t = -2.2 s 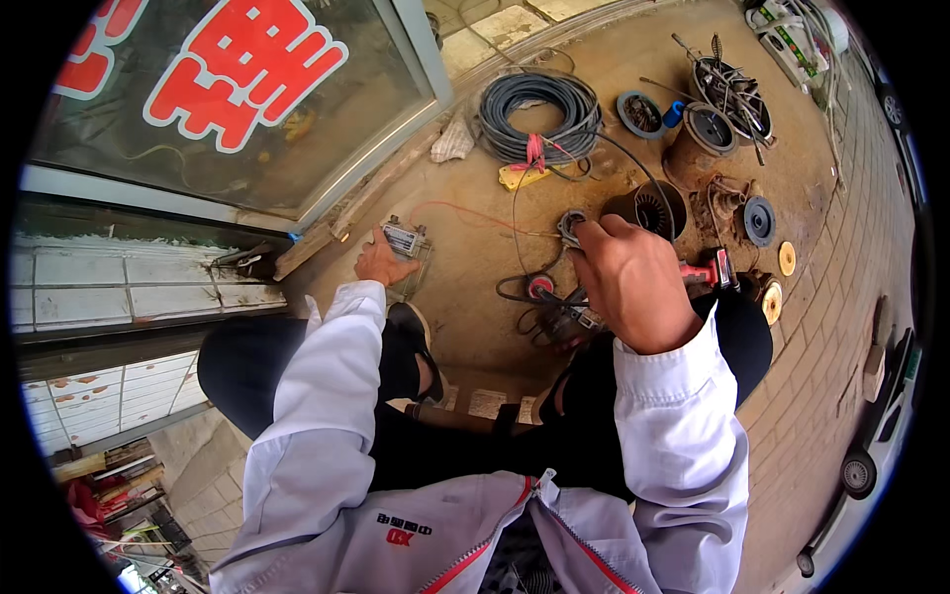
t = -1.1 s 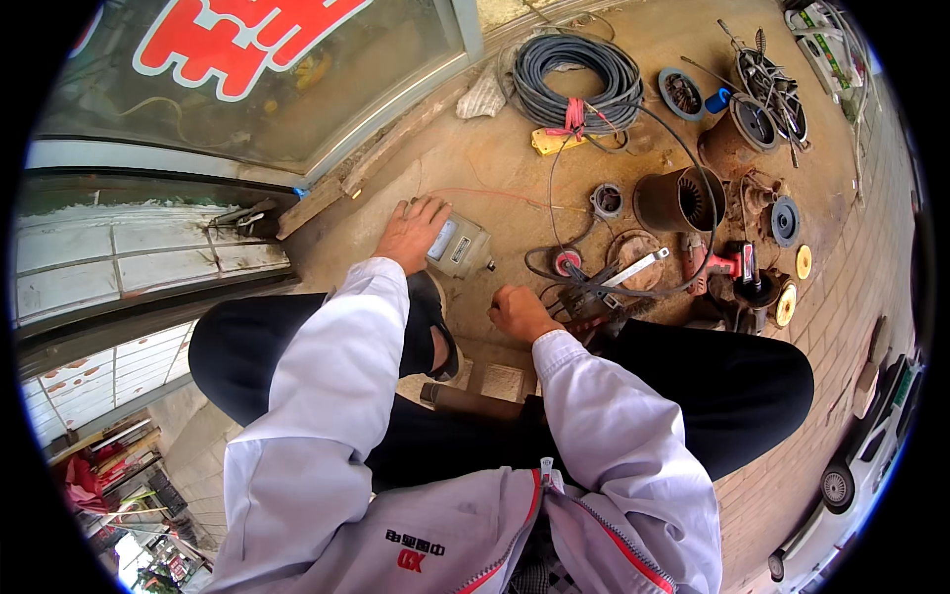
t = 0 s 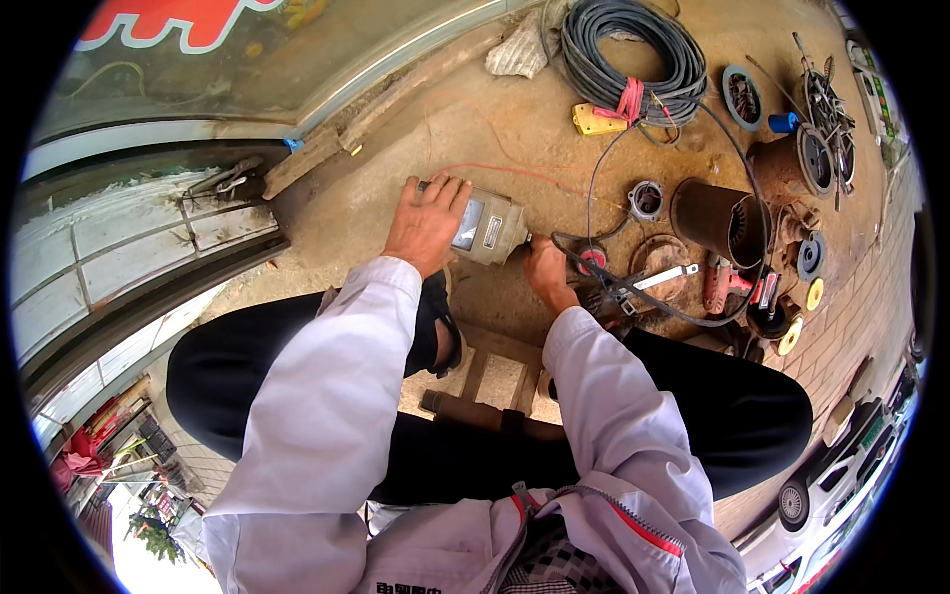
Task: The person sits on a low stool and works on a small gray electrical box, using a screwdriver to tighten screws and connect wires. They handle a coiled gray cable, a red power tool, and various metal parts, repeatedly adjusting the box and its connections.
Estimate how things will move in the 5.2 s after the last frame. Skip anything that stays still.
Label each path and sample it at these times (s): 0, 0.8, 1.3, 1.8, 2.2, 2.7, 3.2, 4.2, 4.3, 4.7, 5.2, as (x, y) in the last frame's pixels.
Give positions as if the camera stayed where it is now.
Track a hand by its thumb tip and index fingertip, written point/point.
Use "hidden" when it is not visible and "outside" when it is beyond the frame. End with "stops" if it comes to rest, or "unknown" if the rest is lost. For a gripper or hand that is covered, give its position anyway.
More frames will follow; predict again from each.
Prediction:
left hand: (450, 256)/(466, 183) (450, 251)/(462, 186) (448, 257)/(464, 185) (447, 248)/(464, 187) (448, 258)/(464, 190) (445, 258)/(462, 188) (445, 259)/(461, 189) (455, 246)/(471, 175) (444, 248)/(458, 176) (433, 195)/(443, 119) (421, 188)/(444, 60)
right hand: (530, 253)/(529, 243) (520, 261)/(516, 254) (538, 218)/(536, 211) (536, 236)/(534, 235) (522, 273)/(519, 275) (518, 272)/(520, 277) (517, 270)/(519, 274) (513, 304)/(524, 285) (524, 318)/(540, 294) (706, 192)/(711, 182) (669, 140)/(683, 131)

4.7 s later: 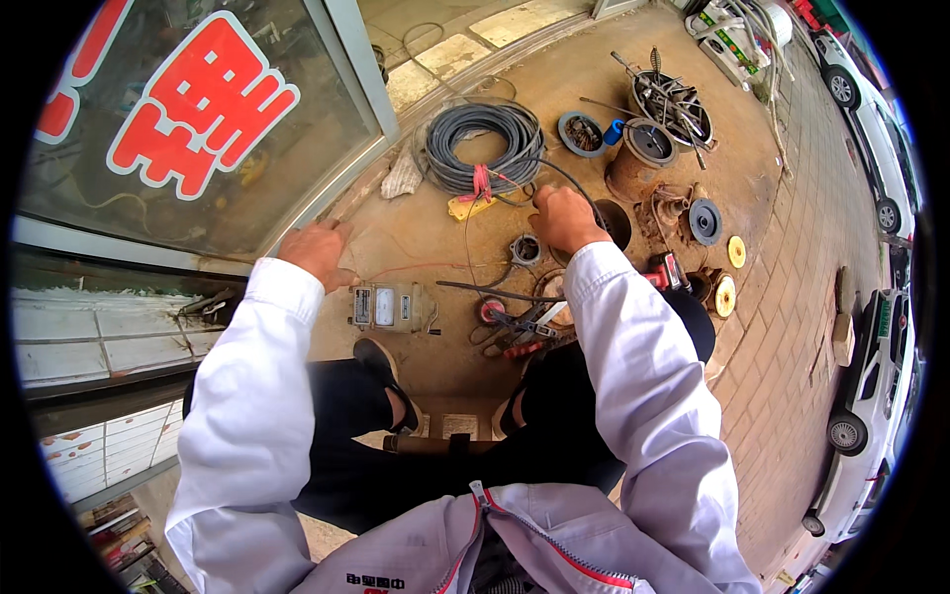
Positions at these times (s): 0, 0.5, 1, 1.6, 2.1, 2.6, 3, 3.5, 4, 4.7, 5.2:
thin black test lead with clip: (466, 238) (466, 238) (466, 238) (466, 238) (466, 238) (505, 231) (507, 240) (498, 243) (477, 275) (472, 271) (504, 250)
left hand: (349, 281)/(345, 233) (326, 256)/(324, 193) (328, 272)/(332, 204) (352, 264)/(357, 204) (477, 189)/(475, 199) (520, 196)/(514, 197) (516, 198)/(509, 196) (507, 195)/(504, 194) (508, 197)/(505, 199) (498, 205)/(497, 214) (498, 184)/(503, 188)
right hand: (539, 215)/(544, 207) (517, 196)/(527, 185) (502, 191)/(508, 178) (504, 183)/(514, 181) (528, 178)/(530, 177) (531, 179)/(528, 176) (527, 182)/(528, 174) (526, 187)/(535, 180) (520, 176)/(510, 170) (516, 183)/(515, 181) (506, 178)/(503, 175)

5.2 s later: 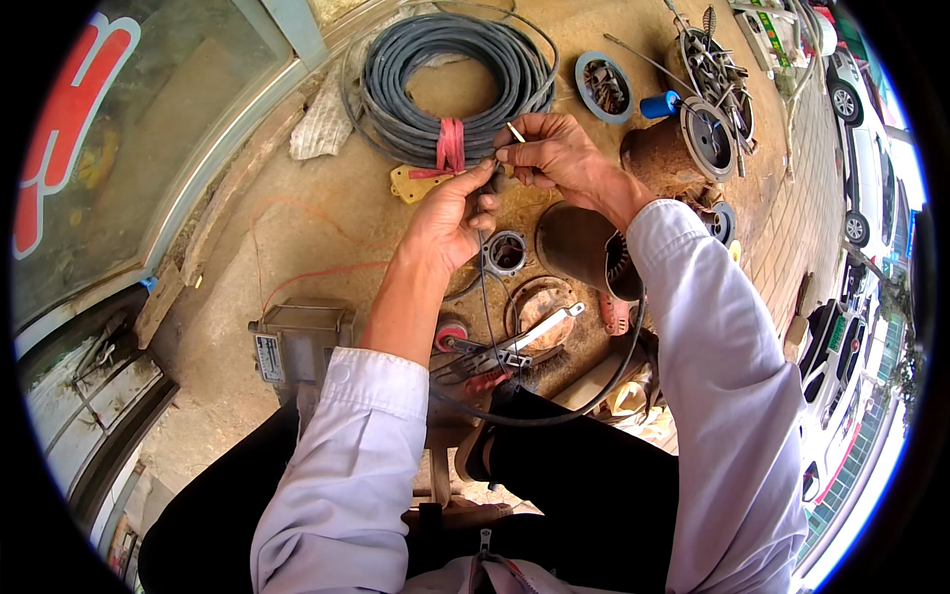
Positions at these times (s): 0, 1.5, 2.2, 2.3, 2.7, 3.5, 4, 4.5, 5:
right hand: (501, 154)/(496, 146) (492, 136)/(491, 141) (493, 131)/(488, 136) (491, 134)/(487, 138) (492, 134)/(487, 140) (488, 141)/(485, 145) stops

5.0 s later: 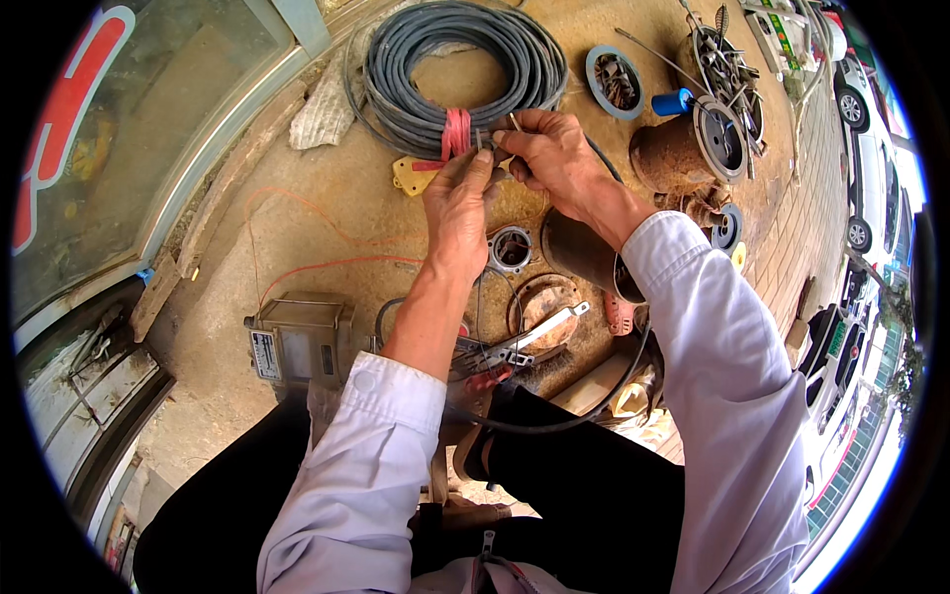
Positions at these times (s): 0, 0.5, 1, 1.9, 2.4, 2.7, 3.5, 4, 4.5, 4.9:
thin black test lead with clip: (479, 282) (471, 255) (466, 243) stops
thin red test lead: (386, 258) (386, 258) (422, 263) (427, 263) (430, 261) (434, 262) (426, 259) (394, 274) stops
cigarette: (515, 123) (535, 112) hidden hidden hidden hidden hidden hidden hidden hidden
left hand: (484, 154)/(488, 149) (488, 160)/(483, 149) (397, 168)/(397, 164) (419, 210)/(417, 204) (422, 213)/(416, 207) (425, 213)/(420, 208) (412, 210)/(412, 206) (381, 198)/(378, 189) (286, 307)/(270, 255) (300, 372)/(279, 295)
right hand: (496, 137)/(493, 140) (526, 124)/(525, 125) (530, 235)/(527, 233) (520, 243)/(514, 236) (510, 242)/(504, 241) (508, 252)/(497, 248) (486, 284)/(485, 269) (549, 259)/(548, 251) (373, 457)/(383, 409) (407, 376)/(409, 367)

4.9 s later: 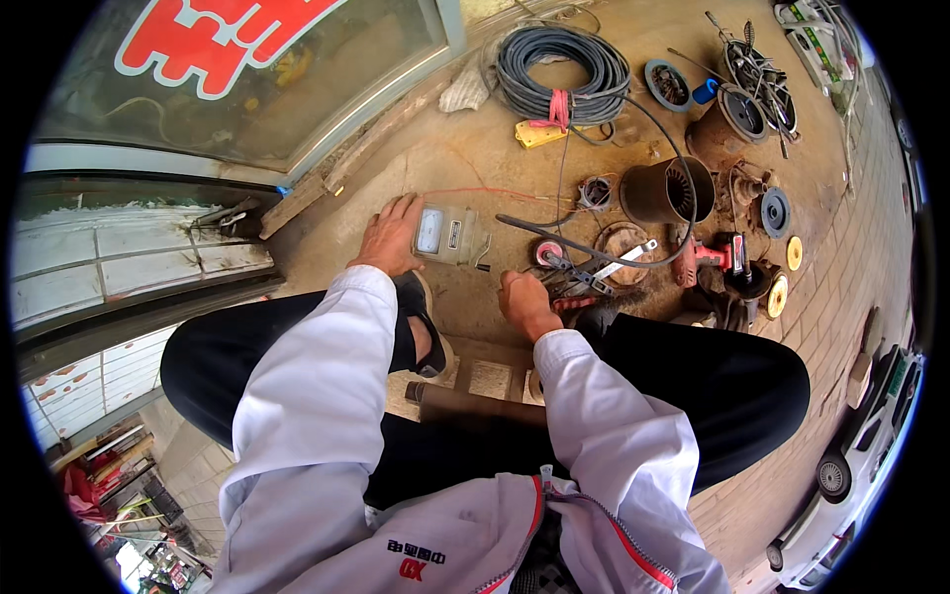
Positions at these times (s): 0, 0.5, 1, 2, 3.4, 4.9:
left hand: (419, 264)/(421, 196) (420, 265)/(433, 202) stops
right hand: (505, 290)/(508, 285) (496, 248)/(497, 245) (493, 221)/(498, 204) (490, 277)/(493, 273) (501, 242)/(501, 237) (597, 113)/(592, 124)

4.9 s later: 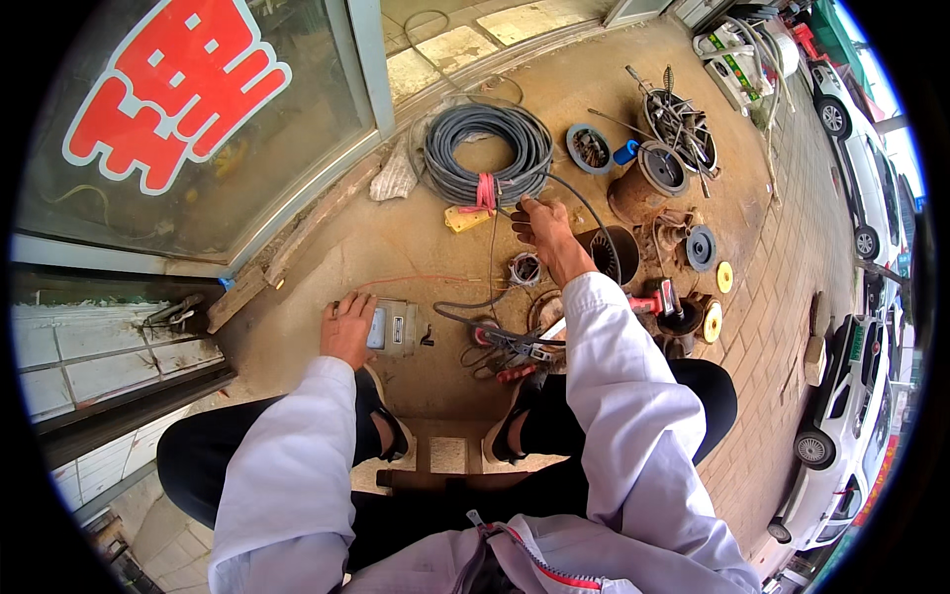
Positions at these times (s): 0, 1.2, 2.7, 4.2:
gray hand-crank insulation tester box: (386, 328) (383, 328) (381, 324) (425, 251)
thin black test lead with clip: (493, 249) (440, 295) stops
thin red test lead: (438, 278) (444, 277) (460, 313) (666, 272)
cigarette: hidden hidden (521, 181) (787, 220)
left hand: (371, 356)/(373, 297) (367, 358)/(369, 299) (363, 354)/(366, 294) (391, 279)/(413, 211)
right hand: (521, 195)/(515, 204) (492, 282)/(496, 282) (538, 214)/(538, 183) (784, 232)/(778, 222)

